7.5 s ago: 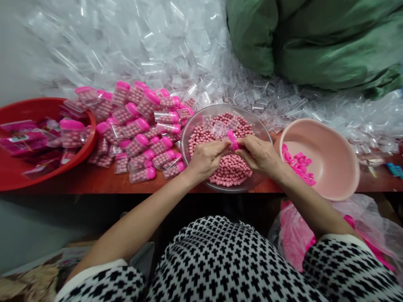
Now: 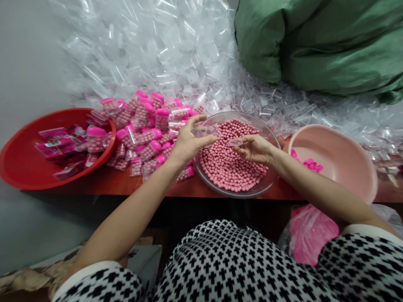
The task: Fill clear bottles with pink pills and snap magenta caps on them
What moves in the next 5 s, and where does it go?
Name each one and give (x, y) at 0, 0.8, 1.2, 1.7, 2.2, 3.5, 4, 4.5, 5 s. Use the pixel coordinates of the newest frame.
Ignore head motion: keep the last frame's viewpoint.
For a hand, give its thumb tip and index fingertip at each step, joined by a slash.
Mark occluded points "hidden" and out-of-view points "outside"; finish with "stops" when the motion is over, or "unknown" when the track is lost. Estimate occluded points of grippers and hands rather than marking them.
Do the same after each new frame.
bunch of clear bottles: (217, 134) (199, 127) (213, 128) (228, 131) (225, 133) (232, 141) (227, 144) (234, 147) hidden
left hand: (219, 139)/(207, 119) (213, 134)/(193, 102) (225, 137)/(205, 105) (230, 133)/(222, 118) (231, 136)/(219, 118) (232, 126)/(226, 127) unknown
right hand: (237, 144)/(234, 140) (219, 135)/(210, 136) (227, 130)/(225, 128) (244, 132)/(235, 130) (237, 145)/(227, 122) (247, 154)/(242, 129) (228, 151)/(222, 144) (235, 159)/(226, 142) (235, 158)/(234, 151)

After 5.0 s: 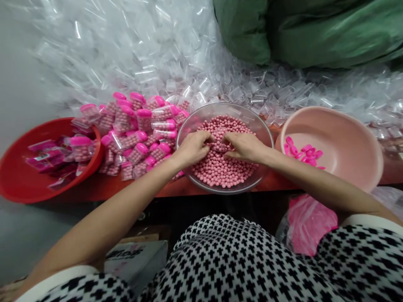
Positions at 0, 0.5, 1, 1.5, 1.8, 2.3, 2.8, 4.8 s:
clear pill bottle: (215, 147) (221, 140) (225, 140) (225, 141) (232, 142) (223, 143) (226, 152) hidden
magenta cap: hidden hidden hidden hidden hidden (227, 136) (231, 145) hidden
left hand: (209, 146)/(214, 144) (226, 140)/(223, 136) (226, 145)/(224, 138) (232, 142)/(225, 136) (239, 143)/(232, 140) (235, 154)/(230, 152) (229, 153)/(231, 156) unknown
right hand: (225, 152)/(224, 145) (227, 147)/(221, 133) (226, 150)/(225, 142) (276, 134)/(272, 131) (295, 148)/(296, 149) (229, 147)/(225, 141) (233, 153)/(232, 153) (254, 110)/(254, 109)

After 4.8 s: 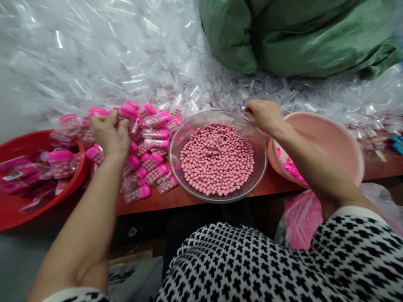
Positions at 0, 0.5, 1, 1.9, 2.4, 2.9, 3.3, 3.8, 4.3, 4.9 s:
clear pill bottle: (213, 150) (215, 146) (220, 147) (209, 144) (214, 147) (216, 148) (220, 155) (218, 156) stops
magenta cap: hidden hidden hidden hidden hidden (289, 137) (226, 150) (221, 150) (225, 147) (220, 147)
right hand: (246, 116)/(245, 115) (214, 148)/(215, 146) (224, 152)/(220, 142) (259, 122)/(257, 116) (283, 151)/(279, 148) (285, 136)/(282, 136) (224, 157)/(220, 148) (219, 156)/(217, 149) (238, 139)/(230, 139) (210, 133)/(204, 144)

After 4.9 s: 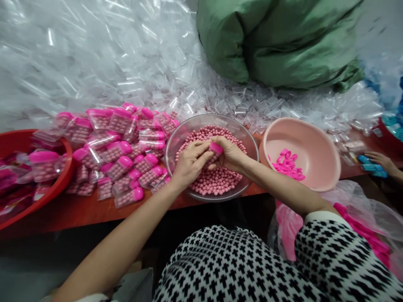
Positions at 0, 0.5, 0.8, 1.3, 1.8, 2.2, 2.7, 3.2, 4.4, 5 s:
clear pill bottle: (212, 156) (124, 124) (126, 127) (121, 128) stops
magenta cap: (216, 148) (124, 110) (127, 118) stops
clear pill bottle: hidden (209, 145) (210, 144) (210, 145) (215, 151) (215, 151) (211, 142) (222, 140) (207, 148) (211, 153)
left hand: (213, 152)/(217, 147) (127, 116)/(128, 117) (146, 121)/(135, 107) (216, 149)/(214, 147) (217, 153)/(214, 147) (217, 153)/(215, 148) (212, 142)/(206, 138) (220, 142)/(211, 136) (214, 148)/(211, 142) (215, 156)/(219, 153)
right hand: (206, 135)/(201, 145) (233, 132)/(234, 132) (213, 149)/(211, 143) (215, 153)/(212, 138) (217, 160)/(220, 151) (216, 159)/(216, 151) (226, 162)/(226, 155) (287, 151)/(281, 152) (216, 151)/(216, 144) (221, 155)/(217, 153)

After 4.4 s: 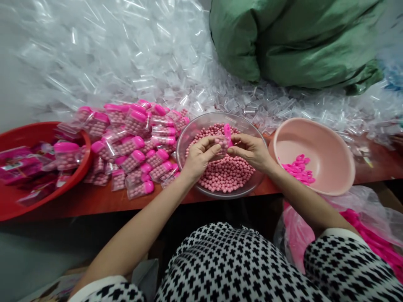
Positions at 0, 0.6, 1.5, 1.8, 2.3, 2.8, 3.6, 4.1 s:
clear pill bottle: (220, 144) (223, 150) (227, 155) (221, 151) (218, 150) (144, 125) (136, 125) (136, 125)
magenta cap: (228, 135) (225, 142) (232, 151) (224, 140) (220, 140) (146, 113) (138, 115) (138, 115)
clear pill bottle: hidden hidden hidden hidden hidden (214, 143) (218, 134) (218, 139)
left hand: (225, 145)/(222, 139) (226, 153)/(229, 150) (230, 157)/(231, 156) (227, 149)/(223, 146) (225, 148)/(219, 142) (145, 117)/(144, 111) (218, 141)/(215, 141) (223, 141)/(220, 134)
right hand: (227, 149)/(226, 142) (232, 153)/(227, 151) (232, 157)/(218, 141) (223, 159)/(224, 135) (215, 161)/(217, 134) (263, 135)/(259, 127) (224, 139)/(221, 135) (225, 144)/(217, 131)

